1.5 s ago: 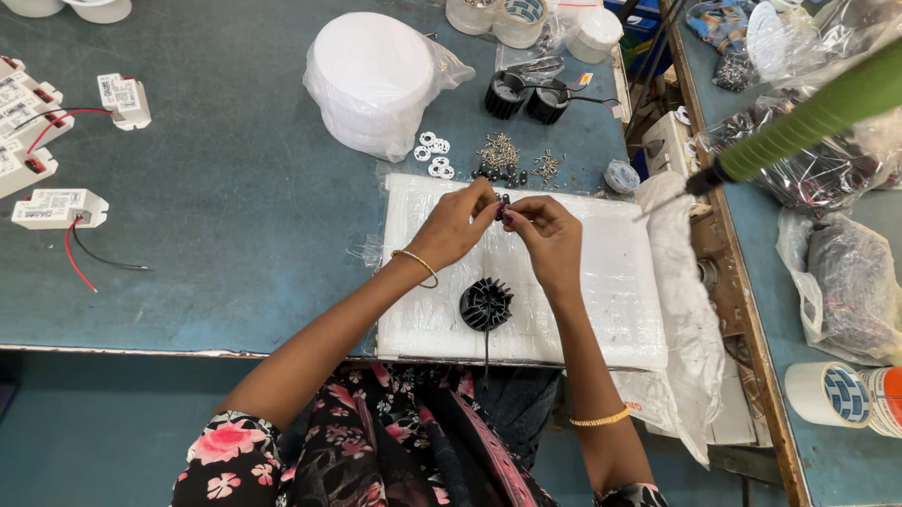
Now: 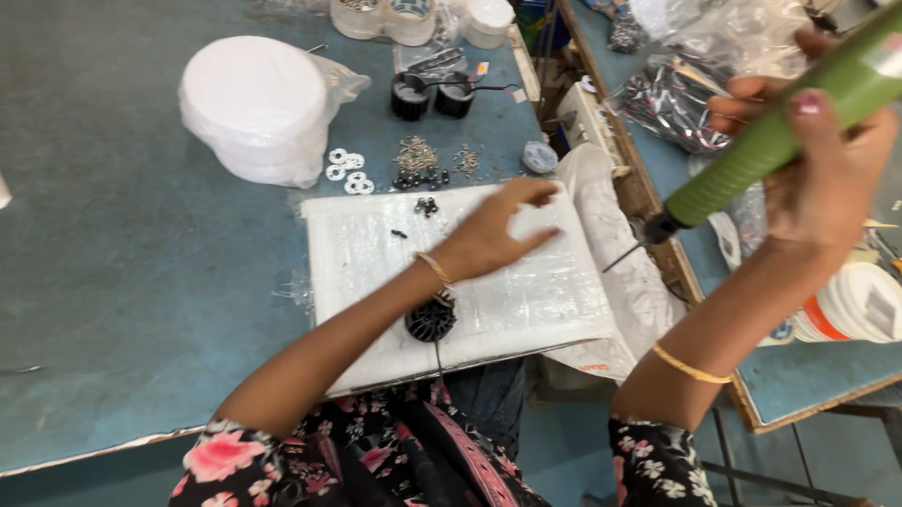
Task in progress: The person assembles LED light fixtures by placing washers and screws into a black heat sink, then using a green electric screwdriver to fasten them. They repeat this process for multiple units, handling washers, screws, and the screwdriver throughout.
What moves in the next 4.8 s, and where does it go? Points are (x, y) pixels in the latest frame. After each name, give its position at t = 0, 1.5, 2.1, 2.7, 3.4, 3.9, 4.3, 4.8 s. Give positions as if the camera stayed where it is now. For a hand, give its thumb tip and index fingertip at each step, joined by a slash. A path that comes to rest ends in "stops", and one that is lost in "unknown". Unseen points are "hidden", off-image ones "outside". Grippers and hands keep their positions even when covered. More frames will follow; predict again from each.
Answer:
green electric screwdriver: (782, 134) (675, 140) (540, 172) stops
small black plastic cable clip: (399, 234) (385, 237) (415, 281) (403, 289) hidden hidden hidden hidden
left hand: (555, 237)/(554, 192) (394, 243)/(396, 225) (419, 300)/(414, 279) (404, 303)/(408, 294) (419, 295)/(416, 294) (421, 292)/(428, 287) (419, 296)/(418, 302) (410, 303)/(411, 305)
right hand: (796, 101)/(798, 64) (769, 133)/(758, 140) (443, 290)/(439, 276) (433, 308)/(421, 298) (439, 320)/(418, 300) (477, 175)/(475, 168) (468, 176)/(472, 173) (442, 281)/(440, 271)

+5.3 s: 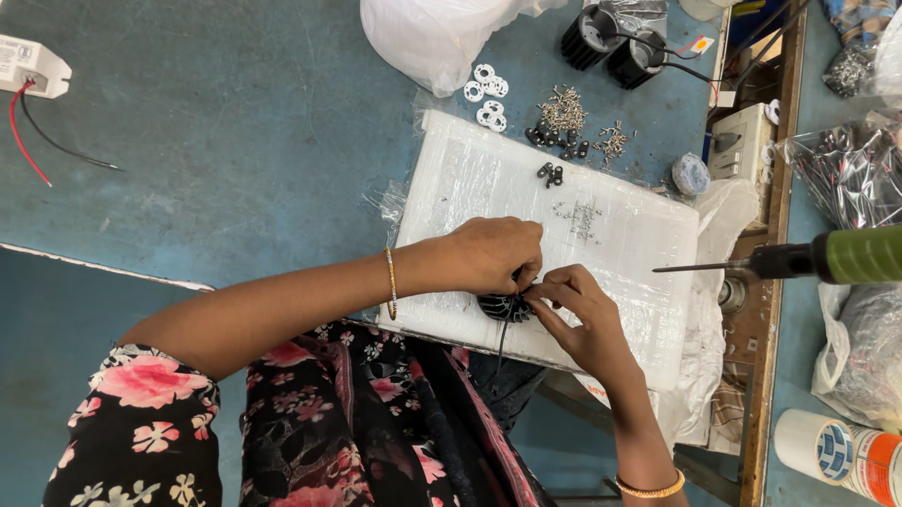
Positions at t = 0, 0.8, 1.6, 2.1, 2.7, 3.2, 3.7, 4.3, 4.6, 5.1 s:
green electric screwdriver: (847, 258) (847, 258) (847, 258) (847, 258) (847, 258) (847, 258) (847, 258) (847, 258) (847, 258) (860, 291)
left hand: (512, 291)/(510, 288) (511, 287)/(510, 287) (508, 298)/(509, 290) (503, 287)/(507, 293) (499, 297)/(497, 296) (477, 288)/(494, 296) (476, 286)/(501, 287) (474, 291)/(494, 299) (492, 302)/(494, 299) (502, 296)/(500, 296)
right hand: (530, 306)/(530, 292) (530, 308)/(522, 292) (607, 162)/(607, 154) (601, 153)/(609, 152) (530, 304)/(536, 297) (509, 308)/(514, 296) (499, 305)/(499, 293) (508, 325)/(498, 306) (845, 317)/(862, 308) outside

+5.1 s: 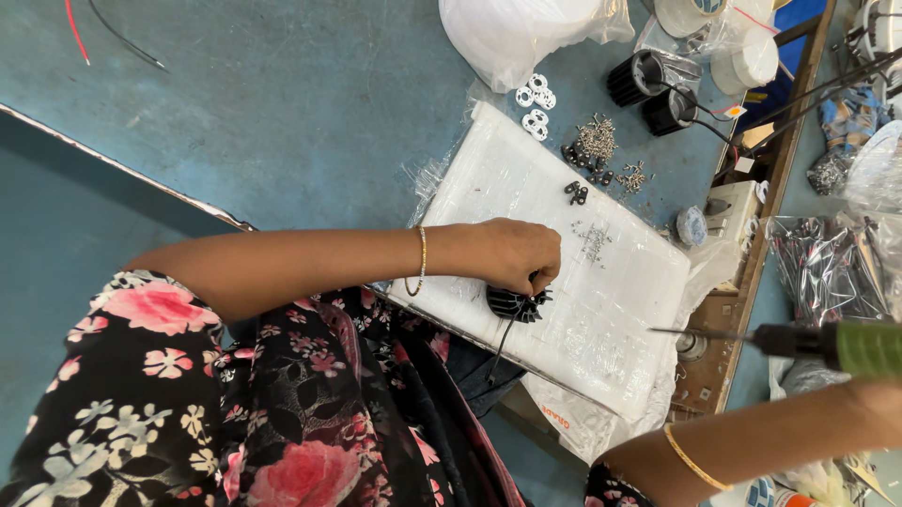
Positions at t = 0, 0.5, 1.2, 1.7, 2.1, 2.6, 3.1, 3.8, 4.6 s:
green electric screwdriver: (855, 348) (779, 330) (757, 313) (747, 301) (738, 298) (743, 302) (772, 318) (747, 286) (728, 278)
left hand: (526, 291)/(524, 290) (524, 291)/(525, 292) (522, 287)/(522, 289) (522, 282)/(524, 287) (522, 286)/(523, 289) (521, 290)/(523, 290) (521, 293)/(520, 291) (497, 289)/(537, 267) (504, 318)/(540, 272)
right hand: outside outside/(807, 327) (896, 426)/(768, 305) (882, 427)/(755, 300) (888, 406)/(750, 287) (886, 408)/(736, 292) outside/(795, 300) (897, 409)/(764, 281) (876, 389)/(728, 279)

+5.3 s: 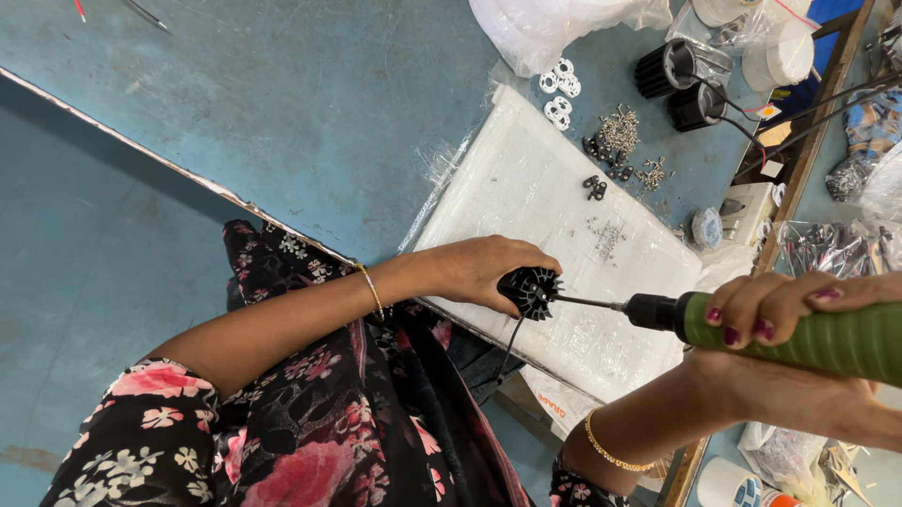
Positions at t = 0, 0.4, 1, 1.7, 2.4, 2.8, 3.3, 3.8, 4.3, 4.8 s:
green electric screwdriver: (793, 334) (789, 330) (776, 326) (771, 326) (781, 328) (771, 315) (765, 317) (758, 328) (756, 317) (758, 318)
right hand: outside/(804, 328) outside/(790, 320) (823, 302)/(807, 297) (786, 285)/(812, 305) (803, 296)/(858, 298) (788, 275)/(806, 290) (785, 277)/(815, 288) (774, 321)/(803, 301) (768, 298)/(779, 289) (739, 284)/(787, 283)

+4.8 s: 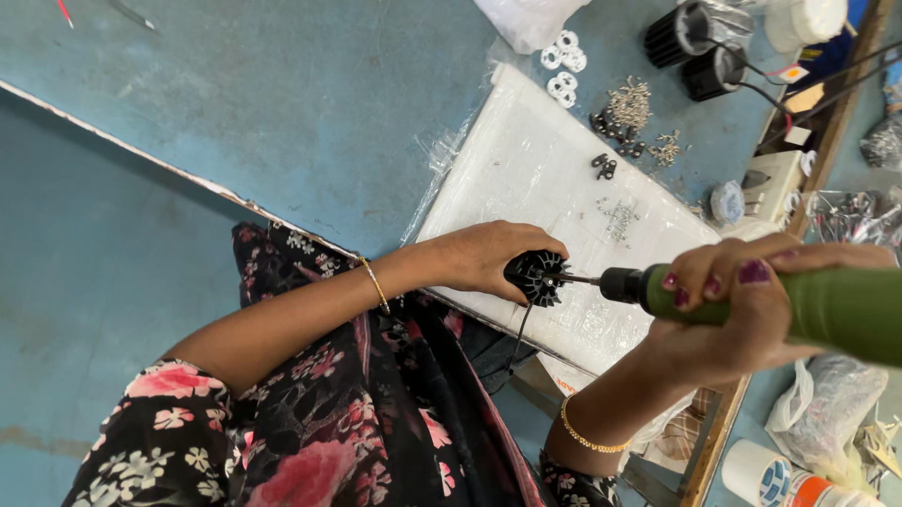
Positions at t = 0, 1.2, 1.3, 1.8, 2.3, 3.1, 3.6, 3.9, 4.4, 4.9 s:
black finned heat sink with LED and cable: (536, 276) (567, 217) (563, 228) (489, 217) (297, 26) (291, 9) stops
green electric screwdriver: (772, 301) outside stops
black finned heat sink with wired LED chip: (676, 35) (676, 35) (676, 35) (676, 35) (676, 35) (684, 32) (643, 131) (540, 222) (527, 308) (531, 317)
left hand: (528, 306)/(558, 262) (553, 176)/(594, 204) (540, 190)/(581, 217) (490, 216)/(475, 182) outside (767, 72)/outside (837, 111)/(811, 137) (697, 252)/(704, 241) (609, 428)/(690, 276) (607, 433)/(691, 298)
right hand: (751, 265)/(804, 262) (557, 294)/(636, 248) (544, 290)/(639, 240) (491, 305)/(537, 248) (542, 281)/(580, 230) (665, 269)/(672, 258) (689, 295)/(705, 275) (641, 355)/(692, 337) (644, 390)/(691, 331) (642, 379)/(645, 355)

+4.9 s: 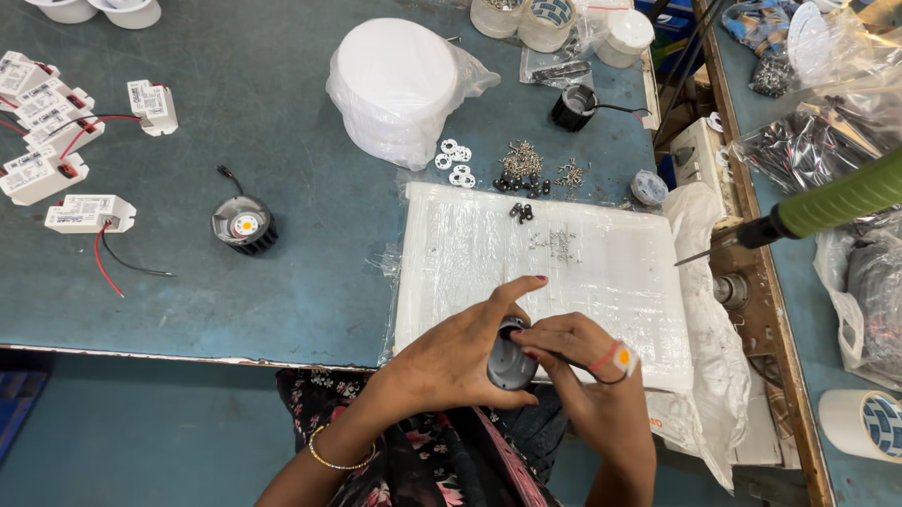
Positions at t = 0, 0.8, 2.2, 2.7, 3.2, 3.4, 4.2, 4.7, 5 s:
black finned heat sink with wired LED chip: (512, 355) (496, 359) (490, 313) (491, 320) (484, 321) (489, 319) (483, 298) stops
left hand: (530, 407)/(537, 280) (484, 314)/(516, 281) (496, 305)/(504, 276) (488, 298)/(499, 276) (471, 306)/(472, 306) (476, 302)/(481, 308) (480, 282)/(480, 283) (477, 287)/(477, 294) (472, 287)/(473, 293)
right hand: (537, 354)/(522, 334) (510, 377)/(508, 344) (517, 309)/(513, 286) (507, 304)/(517, 280) (496, 317)/(494, 307) (491, 338)/(495, 290) (503, 294)/(496, 286) (462, 174)/(481, 167) (454, 162)/(468, 158)

